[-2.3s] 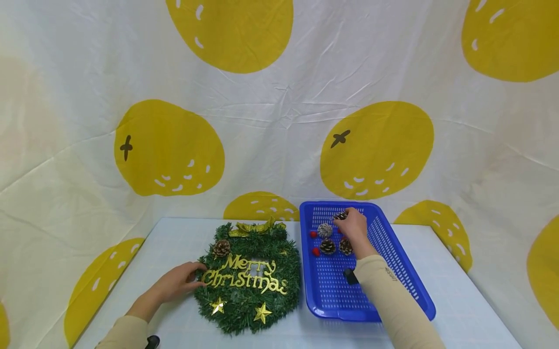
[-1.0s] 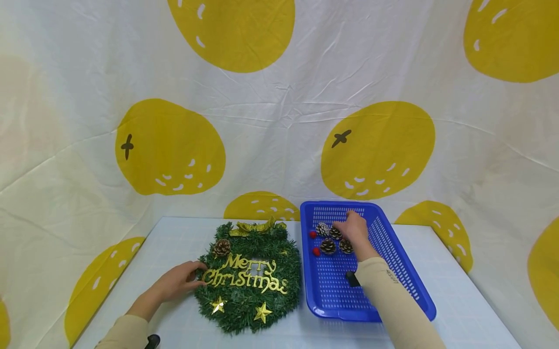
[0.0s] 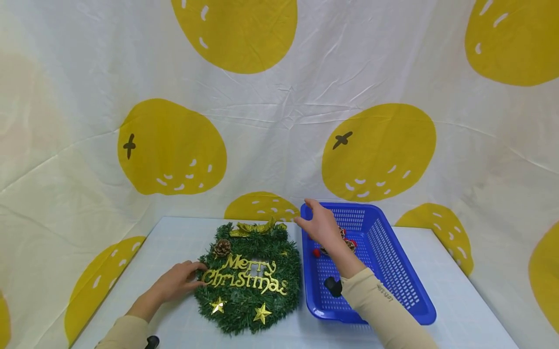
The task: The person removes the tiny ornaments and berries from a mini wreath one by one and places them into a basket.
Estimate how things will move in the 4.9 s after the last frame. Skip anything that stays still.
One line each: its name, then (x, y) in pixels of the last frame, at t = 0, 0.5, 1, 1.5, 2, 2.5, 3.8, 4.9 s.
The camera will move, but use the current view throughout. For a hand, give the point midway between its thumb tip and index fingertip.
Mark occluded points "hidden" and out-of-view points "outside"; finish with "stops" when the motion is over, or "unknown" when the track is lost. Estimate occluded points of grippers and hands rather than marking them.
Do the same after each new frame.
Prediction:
right hand: (298, 210) (273, 218) (242, 229) (232, 230) (227, 235) (225, 240) (221, 250) (215, 250)

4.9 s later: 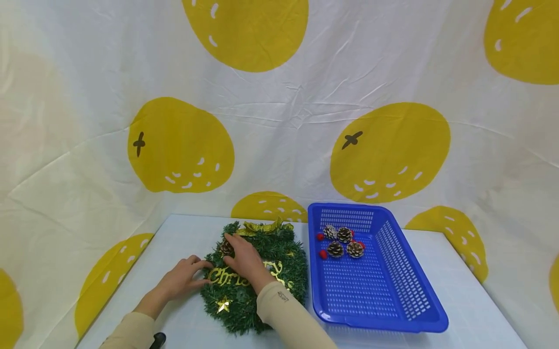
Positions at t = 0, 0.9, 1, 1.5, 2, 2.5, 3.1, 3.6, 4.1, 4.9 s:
brown pine cone with pale tips: (228, 249) (229, 245) (230, 245) (231, 235) (249, 224) (257, 218) (275, 209) (290, 202) (301, 199) (329, 203)
right hand: (221, 249) (224, 247) (224, 246) (224, 234) (242, 222) (248, 217) (270, 205) (283, 198) (295, 196) (325, 200)

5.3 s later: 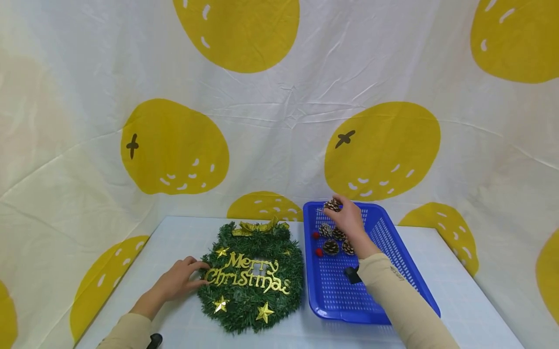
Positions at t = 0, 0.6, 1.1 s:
brown pine cone with pale tips: (333, 206) (337, 214) (339, 219)
right hand: (330, 204) (334, 213) (337, 219)

